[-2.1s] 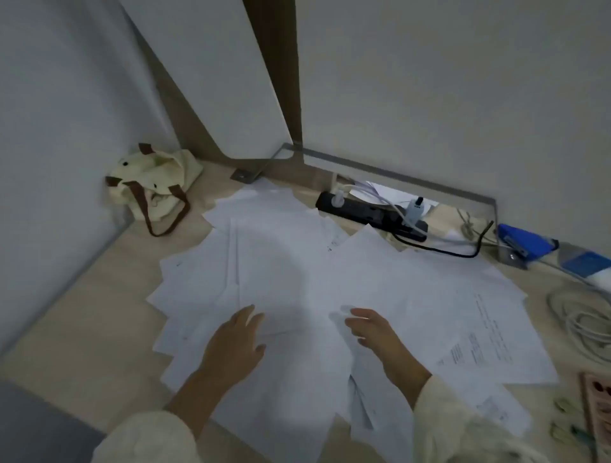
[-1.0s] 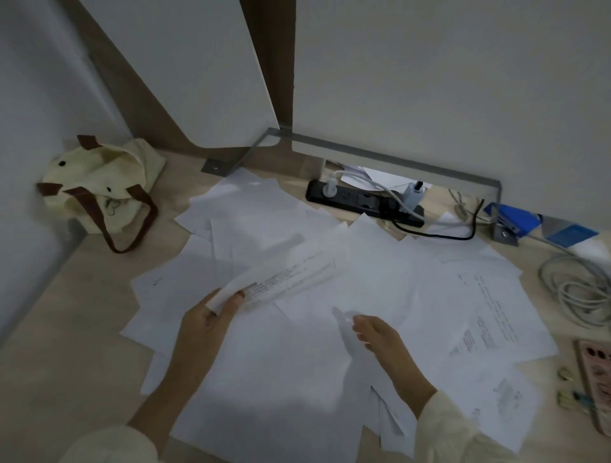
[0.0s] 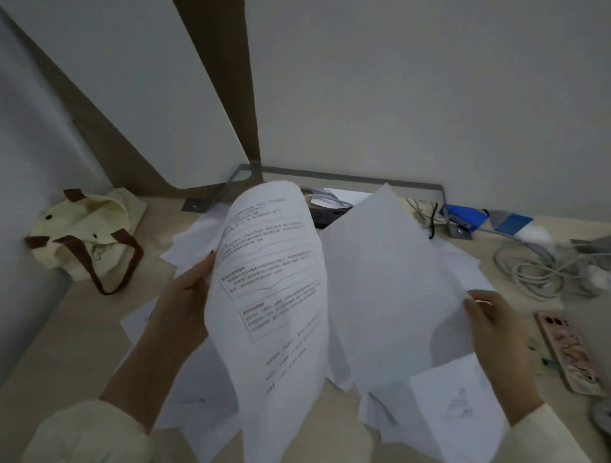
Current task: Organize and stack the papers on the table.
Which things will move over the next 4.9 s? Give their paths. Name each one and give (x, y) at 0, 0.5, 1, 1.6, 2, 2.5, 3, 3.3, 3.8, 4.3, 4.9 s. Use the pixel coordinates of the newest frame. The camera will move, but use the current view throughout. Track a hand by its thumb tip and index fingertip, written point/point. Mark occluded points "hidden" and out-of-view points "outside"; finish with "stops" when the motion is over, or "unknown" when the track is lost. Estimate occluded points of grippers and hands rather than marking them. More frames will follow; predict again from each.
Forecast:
printed sheet with boxed text: (269, 305) (270, 308) (242, 309) (271, 321) (257, 312) hidden hidden hidden hidden hidden hidden
printed sheet with boxed text: (396, 286) (328, 280) (325, 311) (352, 297) (343, 354) (294, 363) (284, 363) (288, 366) (290, 365) (279, 418) (246, 425)
densely printed white sheet: hidden hidden hidden (341, 246) (341, 246) (341, 246) (353, 286) (373, 285) (317, 249) (297, 322) (282, 333)
left hand: (220, 256)/(243, 254) (231, 326)/(232, 316) (241, 326)/(244, 315) (242, 313)/(241, 303) (235, 325)/(235, 313) (264, 330)/(263, 319) (249, 332)/(248, 322) (248, 328)/(250, 321) (248, 325)/(253, 321) (257, 319)/(255, 322) (230, 325)/(226, 300)
right hand: (466, 297)/(457, 293) (355, 352)/(339, 337) (348, 385)/(334, 370) (404, 330)/(399, 327) (405, 331)/(401, 320) (342, 307)/(334, 295) (369, 319)/(377, 315) (398, 298)/(394, 309) (346, 305)/(340, 294) (288, 371)/(291, 364) (411, 345)/(420, 345)

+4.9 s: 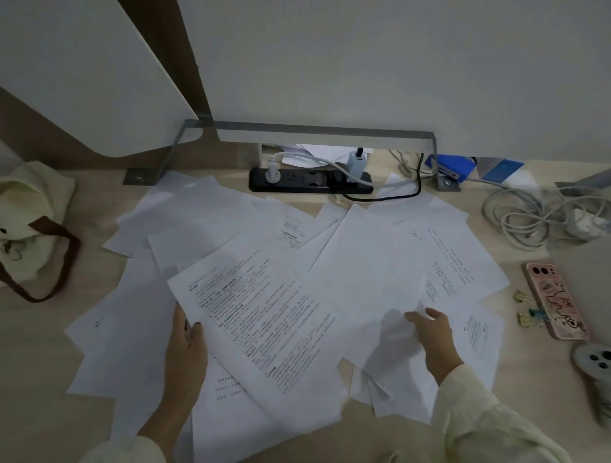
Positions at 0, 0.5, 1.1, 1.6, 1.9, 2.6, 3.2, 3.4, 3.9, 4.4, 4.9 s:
densely printed white sheet: (263, 320) (264, 331) (268, 343) (269, 398) (277, 401) hidden hidden hidden hidden hidden hidden
printed sheet with bold headings: (368, 282) (373, 283) (296, 239) (284, 306) (297, 308) (286, 355) (273, 349) (272, 348) (237, 348) (229, 368) hidden
printed sheet with boxed text: (453, 263) (453, 263) (453, 263) (453, 263) (453, 263) (453, 263) (424, 269) (416, 269) (294, 355) (290, 333) (279, 342)
left hand: (200, 321)/(192, 291) (191, 309)/(198, 326) (221, 321)/(207, 298) (214, 337)/(224, 334) (211, 338)/(222, 332) (227, 328)/(228, 318) (223, 336)/(224, 324) (222, 337)/(221, 323) (241, 320)/(236, 310) (248, 324)/(225, 309) (239, 331)/(225, 317)
right hand: (403, 314)/(411, 312) (405, 308)/(402, 305) (345, 300)/(335, 287) (298, 369)/(292, 365) (334, 347)/(325, 342) (342, 303)/(331, 298) (393, 320)/(398, 297) (408, 298)/(409, 300) (284, 295)/(273, 297) (288, 287)/(278, 287) (333, 309)/(331, 293)

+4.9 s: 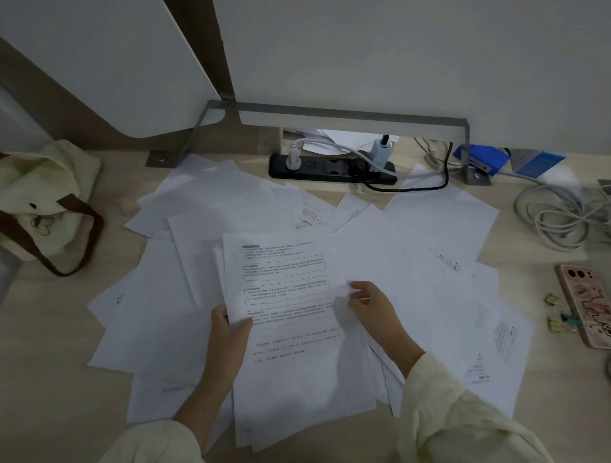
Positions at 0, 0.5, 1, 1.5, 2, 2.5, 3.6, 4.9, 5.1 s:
printed sheet with boxed text: (296, 329) (293, 330) (293, 327) (292, 334) (283, 391) (277, 397) hidden hidden hidden
printed sheet with bold headings: hidden hidden hidden hidden (217, 302) (286, 301) (266, 356) hidden hidden
printed sheet with bold headings: (401, 277) (399, 294) (406, 294) (383, 203) (291, 294) (395, 261) (372, 337) (294, 337) (297, 337)
left hand: (255, 317)/(241, 302) (246, 323)/(239, 308) (249, 322)/(241, 305) (247, 322)/(234, 289) (245, 317)/(251, 326) (240, 319)/(248, 319) (221, 304)/(225, 317) (267, 311)/(251, 290) (249, 320)/(243, 303)
right hand: (350, 301)/(349, 285) (428, 303)/(457, 278) (440, 294)/(452, 285) (410, 287)/(410, 276) (314, 363)/(324, 362) (451, 279)/(426, 282) (428, 297)/(424, 304) (348, 305)/(346, 290) (397, 302)/(407, 290)

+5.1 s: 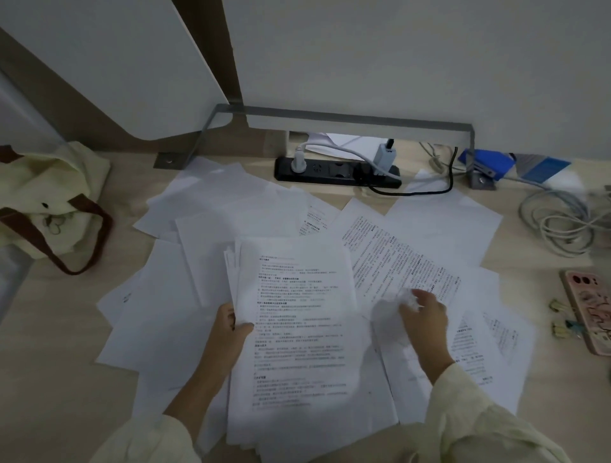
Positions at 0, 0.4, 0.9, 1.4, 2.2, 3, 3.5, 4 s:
printed sheet with bold headings: (301, 339) (298, 338) (296, 341) (272, 290) hidden hidden hidden hidden
densely printed white sheet: (401, 267) (411, 277) (453, 253) (333, 365) (299, 307) (373, 319) (371, 302) (196, 368)
left hand: (254, 321)/(248, 304) (252, 324)/(247, 307) (249, 325)/(245, 303) (226, 289)/(244, 302) (255, 293)/(258, 273) (281, 297)/(273, 270) (297, 323)/(289, 291) (154, 351)/(142, 327)
right hand: (400, 306)/(410, 294) (433, 322)/(433, 321) (460, 306)/(450, 303) (404, 306)/(399, 304) (348, 289)/(352, 270) (415, 305)/(419, 274) (399, 326)/(389, 300) (262, 364)/(247, 361)

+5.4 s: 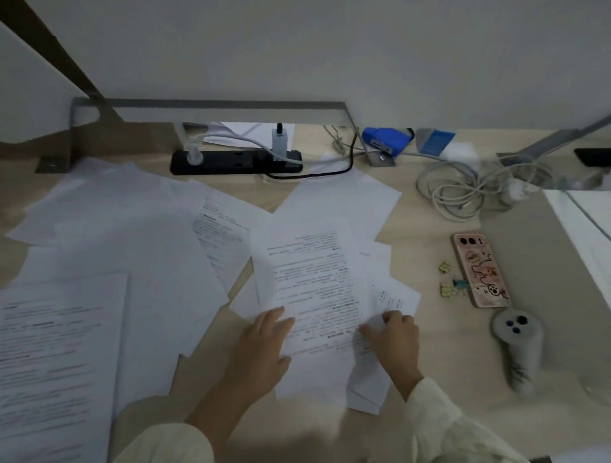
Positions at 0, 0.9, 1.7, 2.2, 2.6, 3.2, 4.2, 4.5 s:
printed sheet with bold headings: (315, 301) (338, 366) (338, 318) (326, 316) (324, 310) (262, 308) (212, 314) (204, 285)
printed white sheet: (390, 304) (346, 284) (330, 242) hidden hidden hidden hidden hidden
printed sheet with boxed text: (339, 205) (339, 205) (339, 205) (339, 205) (339, 205) (333, 223) (309, 278) (285, 290)
left hand: (294, 345)/(295, 307) (317, 310)/(321, 311) (294, 275)/(294, 272) (276, 310)/(277, 293) (291, 303)/(269, 297) (219, 303)/(209, 286) (193, 318)/(192, 299) (181, 310)/(194, 303)
right hand: (362, 326)/(383, 318) (395, 299)/(412, 280) (404, 269)/(402, 265) (377, 303)/(378, 301) (372, 315)/(360, 300) (347, 279)/(337, 234) (341, 225)/(322, 220) (333, 281)/(323, 271)

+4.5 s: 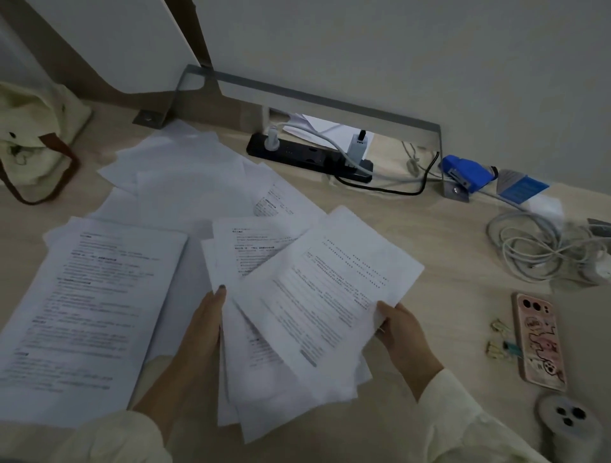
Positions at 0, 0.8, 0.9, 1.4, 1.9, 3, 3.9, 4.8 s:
printed sheet with bold headings: (253, 267) (286, 324) (280, 320) hidden hidden hidden hidden hidden
printed sheet with boxed text: (327, 296) (345, 261) (347, 276) (302, 300) (349, 234) (90, 322) (123, 325) (343, 344)
left hand: (229, 286)/(240, 282) (235, 313)/(235, 297) (246, 311)/(241, 296) (266, 310)/(258, 282) (266, 286)/(268, 249) (32, 308)/(32, 300) (68, 301)/(66, 293) (264, 300)/(266, 283)
right hand: (378, 303)/(370, 289) (379, 324)/(376, 319) (351, 348)/(349, 344) (362, 343)/(362, 363) (405, 273)/(399, 247) (156, 330)/(146, 338) (185, 315)/(170, 305) (387, 343)/(398, 329)

